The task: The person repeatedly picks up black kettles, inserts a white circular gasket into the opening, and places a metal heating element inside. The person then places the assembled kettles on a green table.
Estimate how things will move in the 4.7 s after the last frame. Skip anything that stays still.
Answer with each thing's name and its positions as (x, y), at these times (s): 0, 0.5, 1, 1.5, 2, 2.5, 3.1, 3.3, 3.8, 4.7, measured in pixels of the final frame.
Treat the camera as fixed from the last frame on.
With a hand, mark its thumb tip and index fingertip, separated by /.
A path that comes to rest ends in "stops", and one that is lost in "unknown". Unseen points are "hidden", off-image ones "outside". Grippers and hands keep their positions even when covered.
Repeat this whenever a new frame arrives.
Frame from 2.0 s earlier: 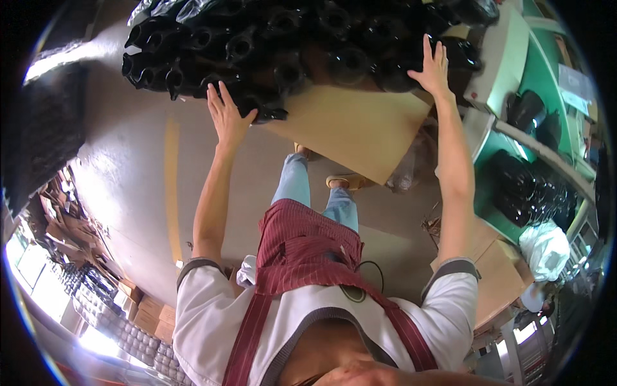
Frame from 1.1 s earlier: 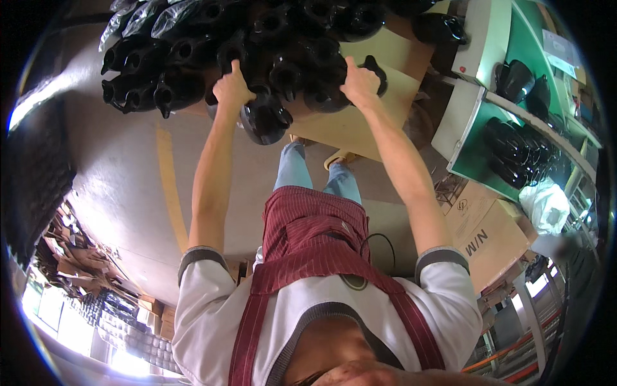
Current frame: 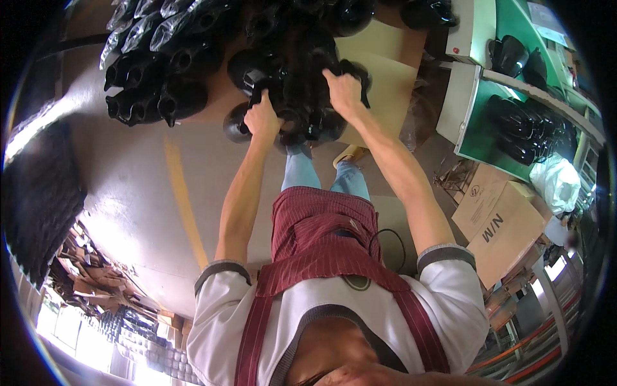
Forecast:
bunch of black kettles: (258, 101) (306, 110) (451, 157) (478, 148) (501, 122) (514, 111) (514, 111) (514, 111) hidden hidden
bunch of black kettles: (328, 85) (381, 125) (466, 200) (496, 180) (518, 153) (523, 145) (523, 145) (523, 145) hidden hidden
left hand: (281, 120)/(264, 89) (315, 156)/(315, 117) (435, 198)/(465, 176) (481, 177)/(496, 152) (499, 162)/(519, 135) (505, 156)/(533, 142) (517, 197)/(522, 191) (510, 191)/(513, 182) (513, 192)/(512, 175) (514, 142)/(514, 135)
right hand: (335, 84)/(327, 70) (386, 153)/(389, 134) (466, 217)/(471, 209) (502, 191)/(509, 180) (514, 174)/(525, 162) (511, 164)/(532, 160) (526, 182)/(535, 179) (534, 211)/(541, 209) (497, 234)/(494, 237) (488, 239)/(492, 239)

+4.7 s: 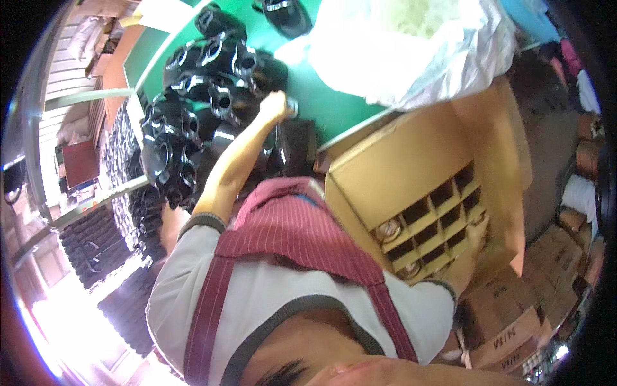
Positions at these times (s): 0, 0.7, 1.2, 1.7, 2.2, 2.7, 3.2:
black kettle: (287, 15) (287, 15) (287, 15) (287, 15) (287, 15) (201, 26) (295, 112)
shiny silver flask liner: (477, 218) (404, 133) (319, 87) (308, 58) (328, 60) (334, 78) (278, 98)
white ring gasket: hidden (302, 72) (246, 65) (274, 38) (308, 38) (295, 55) (276, 82)
left hand: (300, 106)/(291, 100) (299, 84)/(297, 71) (249, 85)/(240, 64) (269, 51)/(271, 26) (300, 11)/outside (167, 59)/(164, 0) (209, 150)/(205, 44)
right hand: (471, 229)/(486, 221) (423, 156)/(444, 137) (331, 112)/(366, 73) (304, 84)/(361, 53) (356, 71)/(353, 63) (356, 68)/(335, 60) (342, 111)/(343, 92)

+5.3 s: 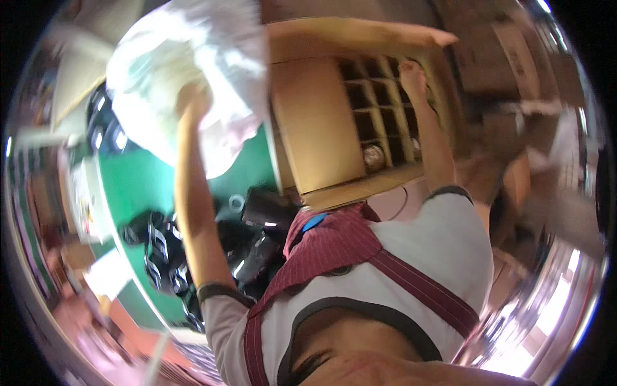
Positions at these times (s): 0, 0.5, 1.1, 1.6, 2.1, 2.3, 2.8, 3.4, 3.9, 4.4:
black kettle: (165, 241) (165, 241) (165, 241) (165, 241) (165, 241) (165, 241) (165, 241) (164, 239) (163, 237) (141, 302)
shiny silver flask liner: hidden (397, 84) (430, 70) (245, 149) (238, 193) (241, 189) (247, 165) (230, 194) (211, 204) (216, 187)
white ring gasket: hidden hidden (178, 86) (197, 197) (195, 227) (198, 226) (211, 217) (217, 219) (202, 223) (200, 200)
white ring gasket: hidden hidden hidden hidden hidden hidden (214, 234) (152, 266) (140, 311) (135, 347)
left hand: (202, 89)/(201, 92) (168, 127)/(166, 117) (184, 92)/(178, 86) (214, 211)/(193, 201) (192, 237)/(194, 224) (196, 240)/(198, 225) (201, 238)/(200, 226) (156, 273)/(155, 260) (159, 224)/(141, 238) (161, 335)/(127, 328)
right hand: (399, 64)/(405, 66) (394, 78)/(392, 76) (423, 83)/(434, 59) (272, 155)/(256, 111) (273, 219)/(244, 144) (273, 215)/(248, 142) (272, 150)/(248, 145) (248, 180)/(230, 177) (221, 183)/(211, 186) (223, 157)/(209, 176)

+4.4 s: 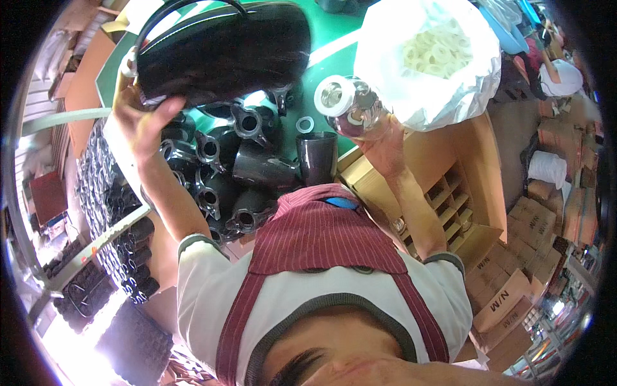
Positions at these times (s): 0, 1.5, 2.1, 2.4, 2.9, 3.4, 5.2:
black kettle: (224, 56) (363, 129) outside outside outside outside hidden
shiny silver flask liner: (355, 109) (353, 119) outside outside outside hidden hidden
shiny silver flask liner: hidden hidden hidden hidden hidden (462, 225) (384, 128)
white ring gasket: (128, 66) (334, 67) (238, 90) (224, 95) (290, 111) (380, 188) (347, 107)
left hand: (181, 99)/(149, 45) (350, 167)/(358, 54) (211, 22)/(206, 12) (212, 89)/(217, 83) (284, 107)/(292, 101) (388, 180)/(376, 182) (323, 118)/(313, 77)

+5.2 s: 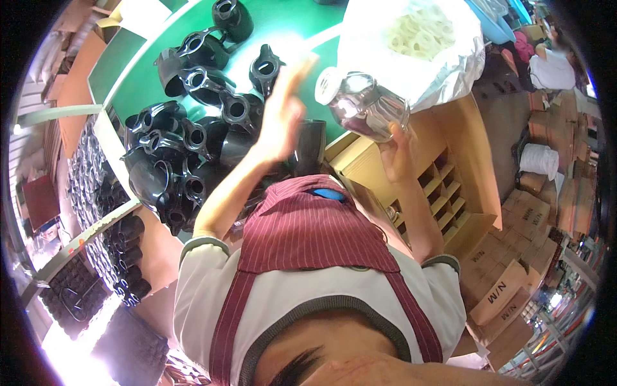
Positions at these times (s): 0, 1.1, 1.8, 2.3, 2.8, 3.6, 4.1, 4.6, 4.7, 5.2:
black kettle: (267, 73) (359, 135) (365, 125) (384, 139) (379, 107) (375, 89) (379, 102) (341, 49) (328, 33) outside
shiny silver flask liner: (366, 105) (352, 133) (363, 124) (376, 137) (362, 100) (358, 80) (366, 99) (297, 37) (296, 21) outside
white ring gasket: (329, 86) (359, 122) hidden hidden hidden hidden hidden hidden hidden hidden
left hand: (304, 94)/(293, 58) (342, 181)/(383, 92) (353, 188)/(405, 89) (360, 190)/(416, 100) (338, 148)/(379, 44) (335, 129)/(367, 42) (331, 135)/(332, 86) (315, 86)/(287, 42) (303, 58)/(275, 30) (267, 39)/(265, 35)
right hand: (392, 125)/(385, 102) (398, 137)/(374, 120) (393, 152)/(376, 131) (398, 118)/(386, 97) (395, 91)/(382, 73) (386, 74)/(370, 60) (400, 81)/(383, 67) (418, 75)/(396, 60) (397, 70)/(388, 53) (299, 4)/outside

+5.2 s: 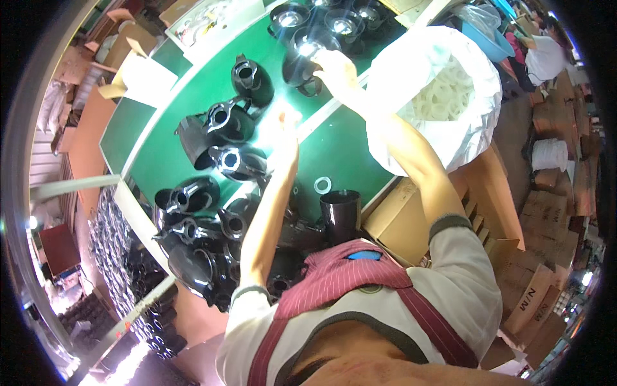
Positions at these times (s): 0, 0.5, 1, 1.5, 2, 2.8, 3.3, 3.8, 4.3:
black kettle: (252, 81) (252, 81) (252, 81) (252, 81) (252, 81) (252, 81) (250, 76) (339, 173) (369, 169)
shiny silver flask liner: hidden hidden (461, 280) (449, 279) (493, 238) (382, 173) (382, 156) (327, 155) (360, 171)
white ring gasket: hidden hidden hidden hidden (436, 124) (338, 153) (356, 129) hidden hidden
left hand: (293, 116)/(288, 109) (335, 162)/(336, 153) (399, 102)/(395, 93) (385, 90)/(380, 85) (433, 119)/(430, 115) (340, 175)/(332, 141) (259, 61)/(221, 55) (336, 223)/(299, 146) (365, 243)/(337, 147)
right hand: (318, 71)/(318, 62) (318, 96)/(320, 90) (457, 277)/(456, 280) (444, 273)/(455, 267) (484, 251)/(498, 240) (384, 207)/(421, 151) (416, 167)/(394, 150) (358, 198)/(358, 166) (418, 177)/(395, 162)

